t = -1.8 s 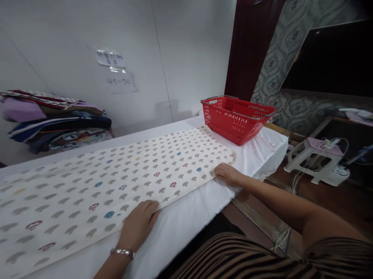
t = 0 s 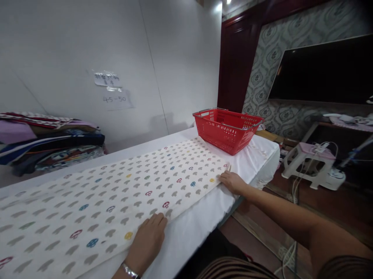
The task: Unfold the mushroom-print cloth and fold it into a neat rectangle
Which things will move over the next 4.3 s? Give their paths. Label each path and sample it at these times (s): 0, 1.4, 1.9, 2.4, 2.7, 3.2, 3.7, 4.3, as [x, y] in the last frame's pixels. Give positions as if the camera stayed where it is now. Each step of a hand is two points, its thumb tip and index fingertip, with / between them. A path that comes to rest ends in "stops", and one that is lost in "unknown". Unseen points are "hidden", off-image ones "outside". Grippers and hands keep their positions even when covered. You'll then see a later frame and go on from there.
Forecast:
white mushroom-print cloth: [117, 195] [123, 202] [151, 186] [143, 188] [144, 186] [145, 189] [145, 190] [141, 190]
left hand: [156, 230]/[166, 227] [173, 229]/[173, 229] [174, 229]/[171, 229] [171, 226]/[169, 226] [143, 241]/[144, 238] outside/[78, 268] outside outside
right hand: [222, 181]/[221, 182] [208, 190]/[200, 181] unknown

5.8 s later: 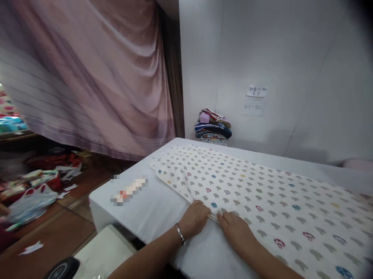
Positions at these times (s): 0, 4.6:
white mushroom-print cloth: [256, 194] [232, 181]
left hand: [206, 216]/[209, 219] [158, 166]/[150, 169]
right hand: [226, 224]/[217, 217] [199, 210]/[200, 214]

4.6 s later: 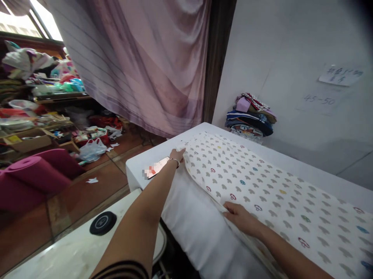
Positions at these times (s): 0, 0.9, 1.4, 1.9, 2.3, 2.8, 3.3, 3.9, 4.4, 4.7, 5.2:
white mushroom-print cloth: [274, 195] [272, 195] [265, 190] [268, 193] [269, 193] [272, 197] [277, 198] stops
left hand: [185, 150]/[177, 149] [194, 174]/[196, 175] [196, 173]/[198, 173] [189, 180]/[188, 179] [189, 178]/[192, 178] [192, 181]/[191, 177] [204, 188]/[207, 191] [212, 196]/[209, 200] [209, 197]/[207, 202] [209, 198]/[206, 201] [210, 198]/[208, 199]
right hand: [226, 213]/[226, 217] [224, 212]/[219, 212] [224, 213]/[220, 215] [223, 220]/[216, 216] [223, 220]/[213, 210] [224, 218]/[215, 210] [219, 207]/[213, 206] [214, 207]/[212, 209] [211, 214]/[210, 206] [221, 219]/[211, 203] [231, 225]/[220, 209]

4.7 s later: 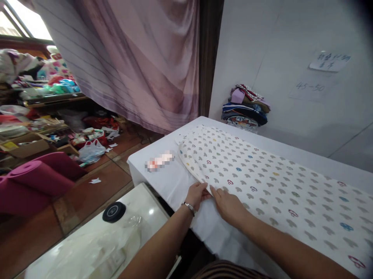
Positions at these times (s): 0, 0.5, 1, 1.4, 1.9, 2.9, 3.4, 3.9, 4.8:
white mushroom-print cloth: [268, 178] [268, 179] [287, 194] [294, 200] [301, 205] [277, 188] [260, 179] [254, 168] [259, 169]
right hand: [220, 200]/[211, 188] [230, 204]/[219, 192] [234, 207]/[226, 192] [259, 228]/[249, 219] [256, 233]/[249, 233] [251, 163]/[250, 158] [244, 150]/[245, 146] [234, 152]/[234, 148] [214, 192]/[205, 183]

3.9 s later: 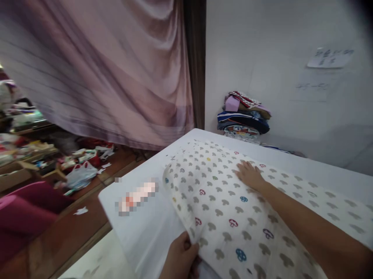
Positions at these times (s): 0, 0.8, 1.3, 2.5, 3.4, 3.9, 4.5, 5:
white mushroom-print cloth: [265, 203] [275, 216] [272, 215] [263, 207] [276, 212] [297, 237] [349, 272] outside
left hand: [202, 244]/[201, 240] [194, 228]/[193, 231] [174, 198]/[174, 196] [164, 173]/[165, 178] [157, 169]/[160, 175] [162, 167]/[163, 170] [250, 153]/[245, 153] outside
right hand: [234, 175]/[235, 168] [210, 255]/[196, 235] [210, 258]/[194, 236] [209, 258]/[192, 238] [206, 255]/[193, 244] [200, 254]/[195, 241] outside/[261, 275] unknown

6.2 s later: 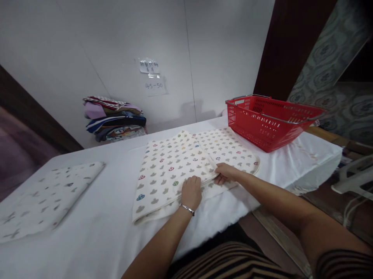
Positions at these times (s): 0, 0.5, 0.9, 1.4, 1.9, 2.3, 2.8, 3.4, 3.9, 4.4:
white mushroom-print cloth: [185, 163] [189, 161] [197, 159] [201, 161] [200, 161] [198, 160] [201, 160] [200, 161] stops
left hand: [196, 187]/[200, 182] [157, 201]/[161, 192] [169, 195]/[173, 189] [175, 199]/[177, 196] [185, 196]/[189, 190] [203, 188]/[206, 189] [205, 195]/[209, 196] [212, 193]/[216, 195] [214, 191]/[218, 191] [221, 187]/[225, 184]
right hand: [214, 174]/[212, 172] [221, 161]/[218, 159] [244, 135]/[241, 135] [251, 151]/[250, 153] [253, 161]/[253, 162] [255, 161]/[256, 163] unknown

